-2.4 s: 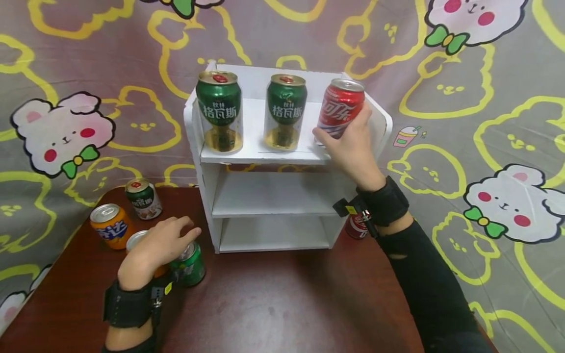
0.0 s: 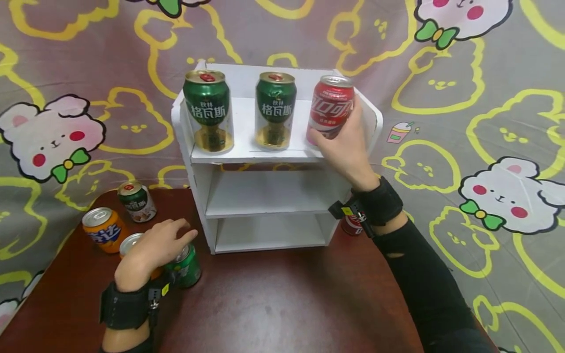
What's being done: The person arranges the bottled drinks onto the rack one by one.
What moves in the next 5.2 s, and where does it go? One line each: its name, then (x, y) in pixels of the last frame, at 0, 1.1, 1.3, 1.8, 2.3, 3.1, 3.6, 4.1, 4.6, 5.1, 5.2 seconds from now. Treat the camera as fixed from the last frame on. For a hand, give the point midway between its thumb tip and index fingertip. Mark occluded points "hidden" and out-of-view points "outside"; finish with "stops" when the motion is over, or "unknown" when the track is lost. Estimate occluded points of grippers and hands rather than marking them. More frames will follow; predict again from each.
left hand: (192, 232) (191, 232) (190, 232) (190, 232) (190, 232) (180, 228) (160, 231) (154, 240) (145, 243) stops
right hand: (329, 109) (327, 113) (328, 113) (329, 113) (328, 114) (329, 172) (311, 220) (314, 226) (313, 239) stops

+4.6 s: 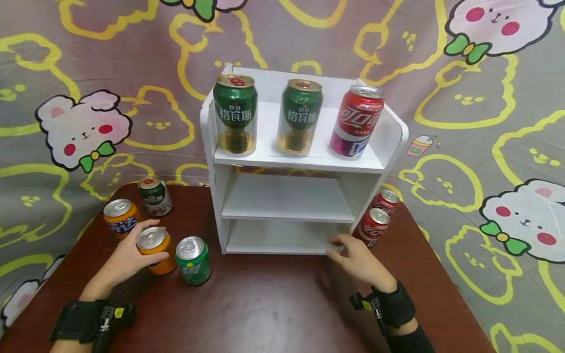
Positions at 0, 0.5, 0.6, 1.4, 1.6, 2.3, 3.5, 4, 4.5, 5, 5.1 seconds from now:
orange Fanta can: (157, 251) (158, 250) (158, 251) (151, 240) (144, 234) (161, 228) (245, 221) (258, 212) (258, 198) (257, 192) (256, 191)
left hand: (162, 237) (161, 240) (161, 240) (153, 232) (148, 226) (166, 219) (248, 210) (259, 200) (260, 185) (260, 177) (260, 175)

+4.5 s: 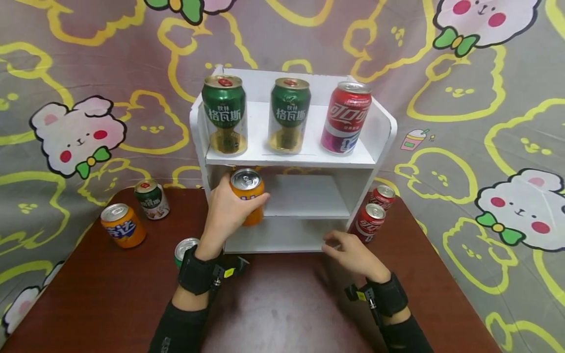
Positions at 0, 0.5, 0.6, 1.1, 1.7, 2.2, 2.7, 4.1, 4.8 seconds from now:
orange Fanta can: (248, 197) (248, 191) (248, 190) (247, 187) (242, 186) (239, 186) stops
left hand: (253, 184) (254, 177) (253, 175) (249, 187) (245, 187) (235, 184) (235, 186) (235, 214) (200, 237)

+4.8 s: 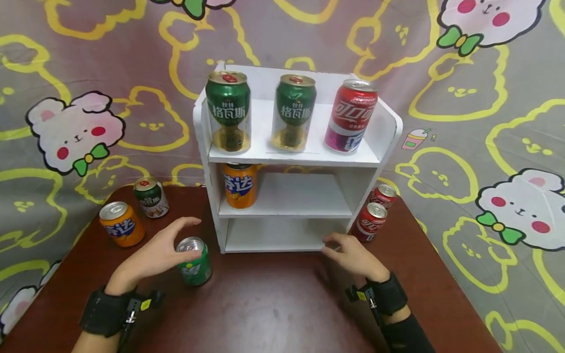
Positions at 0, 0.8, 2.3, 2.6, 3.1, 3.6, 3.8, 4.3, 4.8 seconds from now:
green Sprite can: (193, 262) (193, 261) (235, 257) (260, 242) (277, 213) (288, 199) (290, 195) (290, 191) (289, 188)
left hand: (201, 236) (199, 252) (243, 256) (267, 239) (285, 206) (295, 193) (296, 189) (295, 178) (293, 183)

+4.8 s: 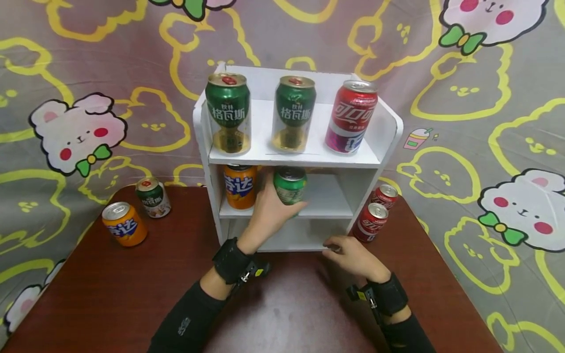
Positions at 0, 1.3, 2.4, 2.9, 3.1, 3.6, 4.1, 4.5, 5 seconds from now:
left hand: (293, 184) (287, 193) (283, 187) (283, 186) (283, 185) (280, 188) (276, 217) (252, 242) (214, 243)
right hand: (322, 251) (322, 252) (323, 251) (323, 251) (323, 252) (322, 252) (324, 253) (338, 250) (363, 245)

